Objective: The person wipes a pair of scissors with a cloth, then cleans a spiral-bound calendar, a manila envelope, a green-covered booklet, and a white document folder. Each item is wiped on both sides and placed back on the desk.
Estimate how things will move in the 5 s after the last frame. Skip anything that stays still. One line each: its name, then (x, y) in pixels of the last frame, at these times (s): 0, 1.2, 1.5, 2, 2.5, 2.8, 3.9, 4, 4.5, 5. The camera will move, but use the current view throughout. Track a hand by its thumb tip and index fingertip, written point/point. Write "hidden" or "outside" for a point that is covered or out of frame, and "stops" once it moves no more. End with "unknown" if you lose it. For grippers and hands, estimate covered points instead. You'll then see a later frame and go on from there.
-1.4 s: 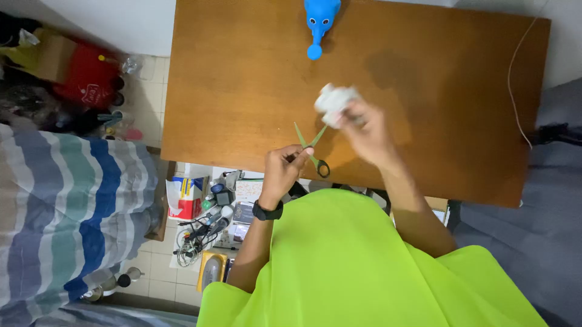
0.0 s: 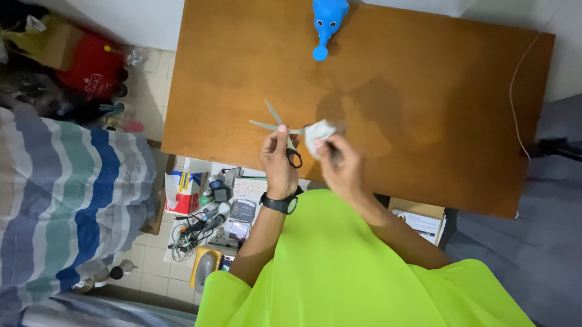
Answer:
black-handled scissors: (285, 133) (283, 136) (278, 132) (280, 129) (287, 135) (295, 137) (312, 151) (305, 153) (311, 156) (288, 134)
white cloth: (318, 136) (305, 139) (305, 148) (300, 146) (303, 142) (308, 146) (330, 119) (326, 123) (316, 132) (310, 135)
left hand: (283, 129)/(287, 135) (282, 124)/(284, 132) (275, 121)/(278, 128) (281, 124)/(286, 130) (285, 129)/(290, 133) (295, 129)/(294, 123) (312, 153)/(318, 158) (305, 151)/(311, 156) (305, 154)/(323, 156) (279, 145)/(299, 143)
right hand: (316, 142)/(318, 141) (303, 148)/(305, 141) (313, 146)/(309, 148) (294, 154)/(296, 147) (297, 148)/(298, 147) (303, 152)/(306, 157) (339, 93)/(337, 108) (332, 108)/(332, 120) (312, 129)/(319, 135) (289, 160)/(291, 156)

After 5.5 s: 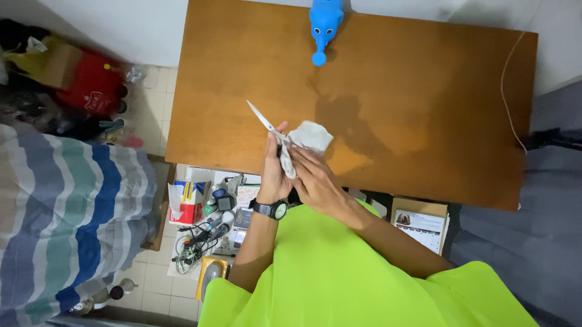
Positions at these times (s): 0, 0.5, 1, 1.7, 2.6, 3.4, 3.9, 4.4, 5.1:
black-handled scissors: (274, 133) (270, 134) (265, 131) (270, 133) (287, 153) (336, 81) (355, 18) outside outside
white cloth: (306, 141) (298, 141) (295, 140) (302, 144) (315, 126) (321, 131) stops
left hand: (272, 135)/(285, 126) (267, 138)/(279, 127) (263, 137)/(275, 130) (265, 134)/(279, 131) (286, 153)/(295, 155) (315, 71)/(320, 70) (333, 28)/(335, 27) outside (336, 13)/outside
right hand: (290, 173)/(286, 162) (281, 174)/(283, 168) (276, 170)/(282, 162) (293, 159)/(286, 152) (313, 115)/(318, 107) (349, 77)/(349, 75) (352, 16)/(357, 16) outside outside

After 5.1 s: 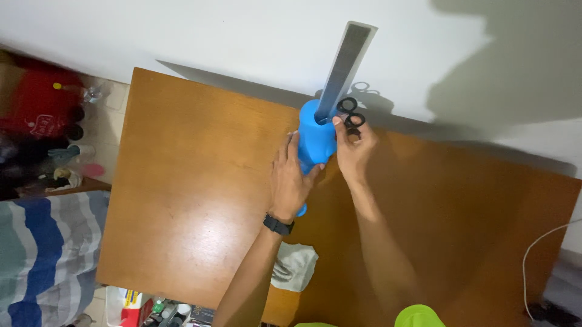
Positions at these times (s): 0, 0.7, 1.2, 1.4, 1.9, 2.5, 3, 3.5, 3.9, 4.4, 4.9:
black-handled scissors: (344, 116) (321, 114) (320, 113) (320, 113) (320, 113) hidden hidden hidden hidden hidden hidden
left hand: (322, 166)/(297, 133) (322, 166)/(298, 131) (322, 167)/(297, 131) (319, 176)/(293, 140) (292, 283)/(273, 252) outside outside outside outside outside outside
right hand: (337, 120)/(339, 128) (322, 122)/(334, 128) (330, 137)/(338, 129) (334, 155)/(340, 146) (313, 270)/(313, 266) outside outside outside outside outside outside

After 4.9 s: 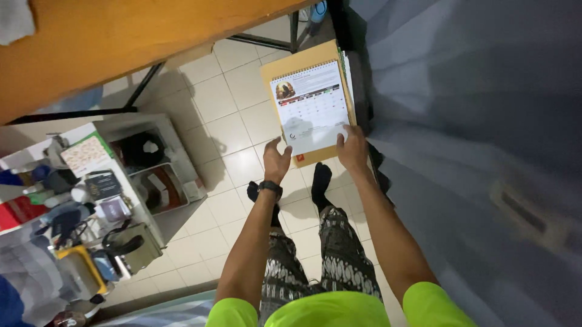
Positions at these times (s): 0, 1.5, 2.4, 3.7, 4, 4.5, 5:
white cloth: (15, 20) (15, 20) (15, 20) outside outside outside outside
spiral-bound calendar: (312, 107) (305, 121) (80, 270) outside outside outside outside
left hand: (289, 147)/(280, 137) (285, 140)/(279, 135) (27, 304)/(36, 267) outside outside outside outside
right hand: (340, 135)/(344, 125) (331, 129)/(335, 132) (116, 260)/(126, 255) outside outside outside outside

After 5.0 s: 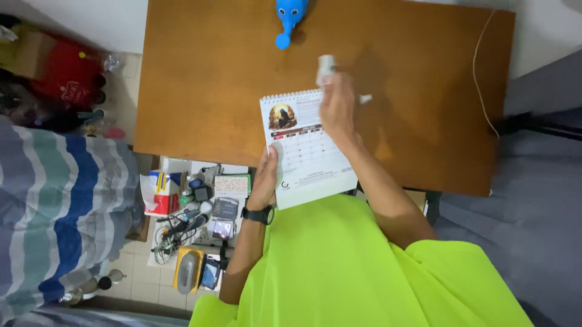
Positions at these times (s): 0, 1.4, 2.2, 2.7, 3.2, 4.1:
white cloth: (328, 73) (327, 100) (287, 144) (326, 102) (316, 96) (325, 165)
spiral-bound calendar: (308, 148) (299, 129) (284, 110) (278, 125) (295, 151) (288, 123)
left hand: (271, 146)/(274, 137) (269, 135)/(260, 129) (247, 122)/(240, 119) (251, 125)/(247, 126) (280, 152)/(274, 138) (257, 136)/(254, 124)
right hand: (328, 83)/(326, 82) (318, 113)/(311, 99) (281, 161)/(269, 153) (327, 119)/(326, 120) (315, 98)/(313, 98) (327, 162)/(302, 148)

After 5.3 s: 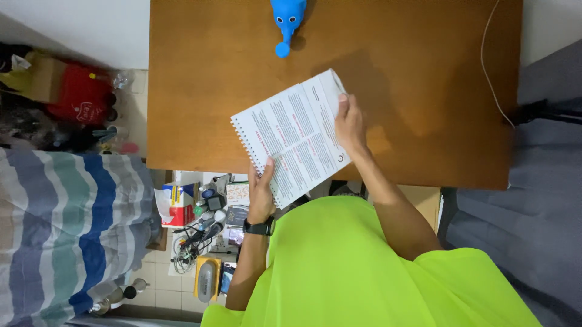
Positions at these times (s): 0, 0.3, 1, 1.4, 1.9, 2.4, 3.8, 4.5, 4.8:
white cloth: (337, 85) (316, 110) (324, 120) (339, 138) (340, 106) (315, 145) (292, 149) (314, 106) (326, 114)
spiral-bound calendar: (293, 139) (297, 135) (282, 127) (275, 115) (286, 139) (257, 128) (302, 139) (292, 132) (288, 122)
left hand: (267, 160)/(259, 147) (263, 152)/(258, 139) (250, 148)/(251, 143) (251, 155)/(246, 146) (269, 152)/(264, 147) (238, 142)/(224, 144) (253, 150)/(290, 141) (257, 144)/(283, 134) (247, 128)/(271, 117)
right hand: (343, 97)/(340, 103) (312, 121)/(313, 116) (320, 137)/(318, 115) (346, 119)/(343, 116) (317, 113)/(319, 114) (306, 167)/(301, 154) (298, 171)/(285, 153) (318, 130)/(304, 118) (327, 132)/(322, 122)

